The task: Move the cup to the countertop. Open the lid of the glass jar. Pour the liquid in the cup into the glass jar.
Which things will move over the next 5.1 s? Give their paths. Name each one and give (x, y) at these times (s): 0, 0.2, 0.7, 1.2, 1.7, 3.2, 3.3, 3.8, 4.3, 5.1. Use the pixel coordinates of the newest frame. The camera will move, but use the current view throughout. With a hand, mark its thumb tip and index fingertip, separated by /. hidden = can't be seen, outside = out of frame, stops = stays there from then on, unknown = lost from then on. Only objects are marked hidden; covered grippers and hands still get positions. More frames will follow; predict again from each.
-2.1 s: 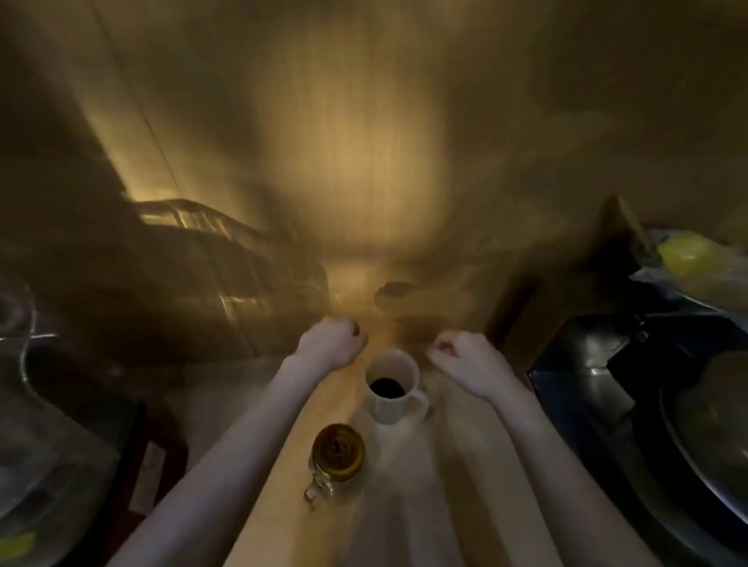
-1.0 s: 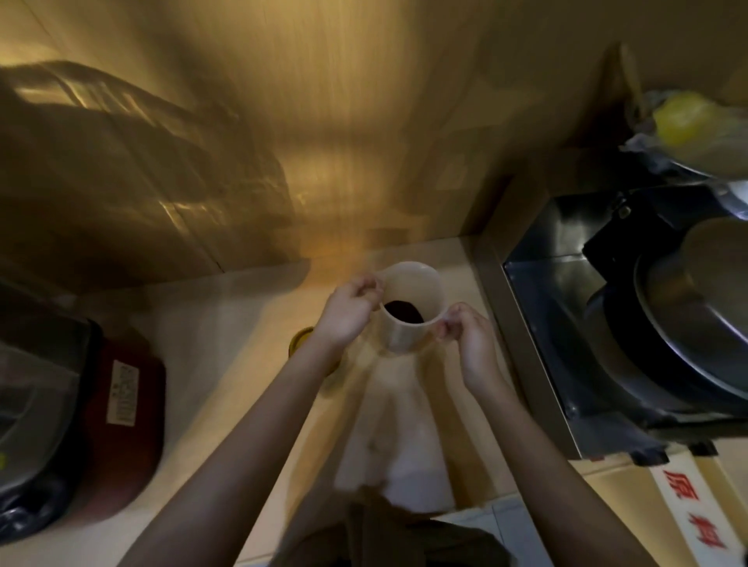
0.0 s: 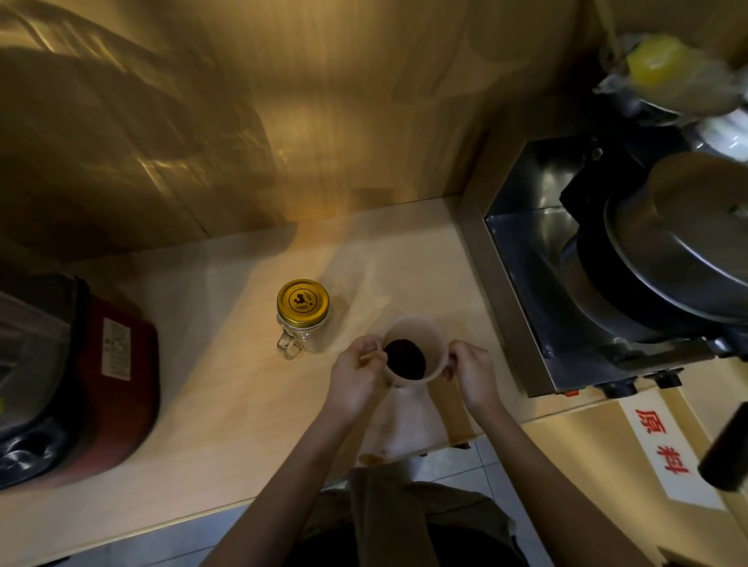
translucent plastic cup with handle: (411, 352) (411, 353) (412, 361) (412, 361) (412, 361) (412, 353) (412, 353) (392, 321) (363, 274) (368, 248)
glass jar with handle: (306, 325) (306, 325) (303, 320) (303, 317) (305, 320) (304, 314) (304, 314) (304, 315) (309, 320) (290, 295)
gold metal jar lid: (303, 303) (303, 303) (301, 300) (339, 269) (346, 279) (345, 291) stops
left hand: (382, 353)/(388, 341) (373, 344)/(371, 324) (323, 336)/(271, 295) (326, 328)/(287, 296) (327, 333)/(287, 296) (327, 332)/(291, 299) (326, 333)/(291, 298) (321, 338)/(273, 307) (260, 328)/(288, 338) (241, 274)/(259, 301)
right hand: (453, 351)/(449, 370) (449, 326)/(445, 348) (294, 319)/(301, 259) (324, 275)/(338, 249) (348, 298)/(341, 257) (447, 339)/(431, 343) (446, 344)/(430, 352) (425, 306)/(426, 317) (398, 270)/(399, 281) (393, 212)/(402, 240)

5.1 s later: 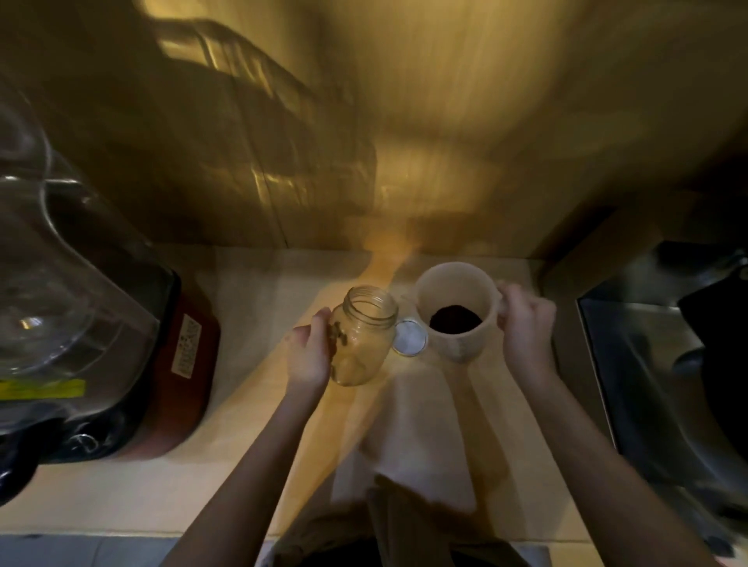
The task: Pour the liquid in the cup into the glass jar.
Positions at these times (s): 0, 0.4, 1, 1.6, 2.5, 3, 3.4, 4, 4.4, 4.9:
translucent plastic cup with handle: (456, 310) (467, 272) (465, 260) (478, 253) (484, 236) (491, 232) (491, 235) (494, 222) (495, 220) (497, 214)
glass jar with handle: (362, 336) (370, 337) (399, 330) (409, 328) (415, 329) stops
left hand: (324, 307)/(336, 339) (340, 293)/(345, 322) (364, 280)/(358, 339) (374, 284)/(365, 338) (375, 279)/(368, 333) (380, 279)/(381, 322) (384, 282)/(385, 328) (382, 283)/(382, 330) (380, 279)/(383, 324) (379, 278)/(385, 322)
right hand: (497, 283)/(496, 311) (485, 214)/(519, 253) (466, 199)/(485, 231) (457, 195)/(489, 228) (449, 187)/(491, 221) (448, 185)/(489, 214) (447, 192)/(490, 219) (439, 193)/(479, 217) (437, 204)/(480, 225) (439, 193)/(480, 218)

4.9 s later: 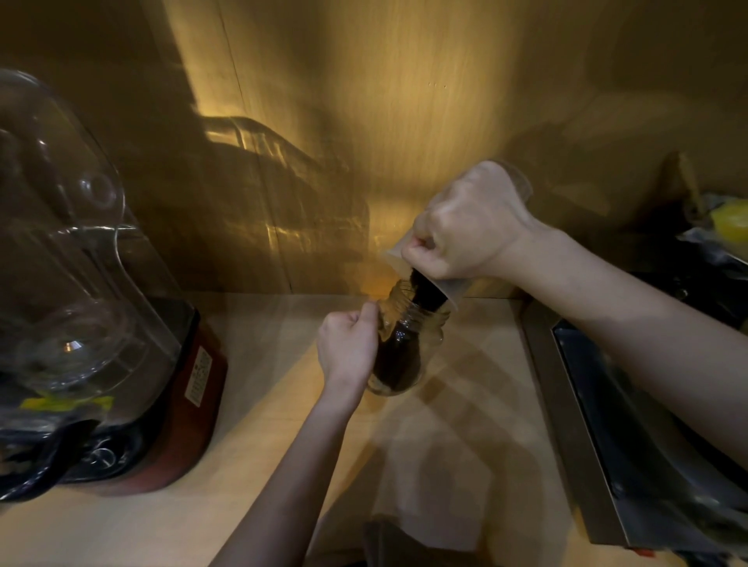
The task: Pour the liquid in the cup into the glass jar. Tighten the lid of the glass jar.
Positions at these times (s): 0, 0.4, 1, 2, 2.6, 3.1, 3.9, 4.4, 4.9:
translucent plastic cup with handle: (453, 240) (453, 236) (451, 229) (446, 219) (444, 221) (431, 288) (421, 302) (396, 302) (396, 305)
glass jar with handle: (404, 338) (405, 339) (404, 340) (404, 338) (402, 341) (377, 358) (375, 390) (374, 394) (368, 401)
left hand: (370, 300)/(376, 336) (374, 298)/(378, 334) (370, 301)/(374, 335) (370, 297)/(377, 327) (367, 299)/(375, 329) (337, 332)/(345, 364) (341, 369)/(347, 396) (343, 378)/(343, 404) (337, 376)/(348, 403)
right hand: (409, 225)/(443, 245) (404, 230)/(441, 247) (400, 236)/(436, 250) (402, 239)/(439, 254) (398, 234)/(431, 258) (457, 250)/(481, 280) (449, 302)/(453, 310) (424, 307)/(424, 313) (425, 342)/(425, 340)

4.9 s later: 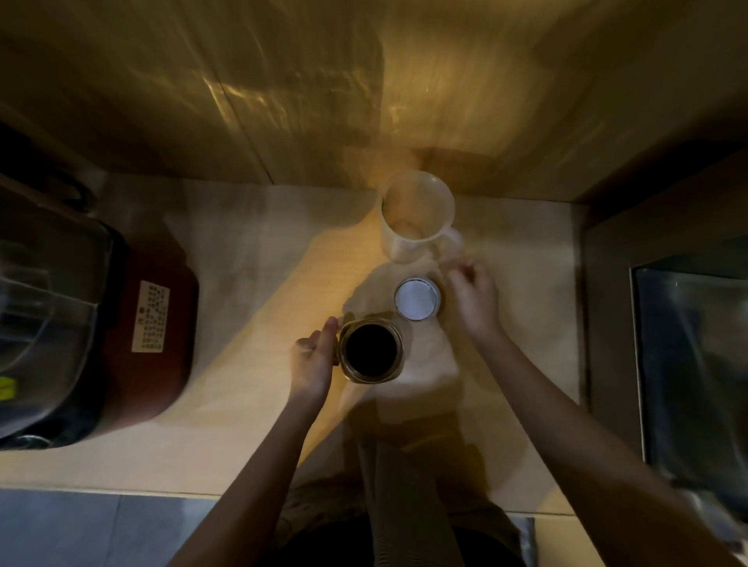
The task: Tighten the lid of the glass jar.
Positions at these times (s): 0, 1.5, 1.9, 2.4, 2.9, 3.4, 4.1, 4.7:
glass jar with handle: (370, 350) (354, 360) (355, 359) (356, 360) (355, 362) stops
gold metal jar lid: (417, 299) (371, 352) stops
left hand: (331, 318)/(346, 350) (379, 387)/(359, 315) (380, 388)/(358, 315) (383, 389)/(357, 313) (385, 393)/(360, 314) (382, 389)/(356, 311) (385, 393)/(357, 313) (385, 397)/(356, 311)
right hand: (449, 271)/(450, 269) (363, 398)/(344, 319) (361, 385)/(353, 323) (333, 362)/(374, 313) (337, 358)/(398, 329) (372, 387)/(344, 309) (383, 387)/(352, 298) (376, 386)/(339, 305)

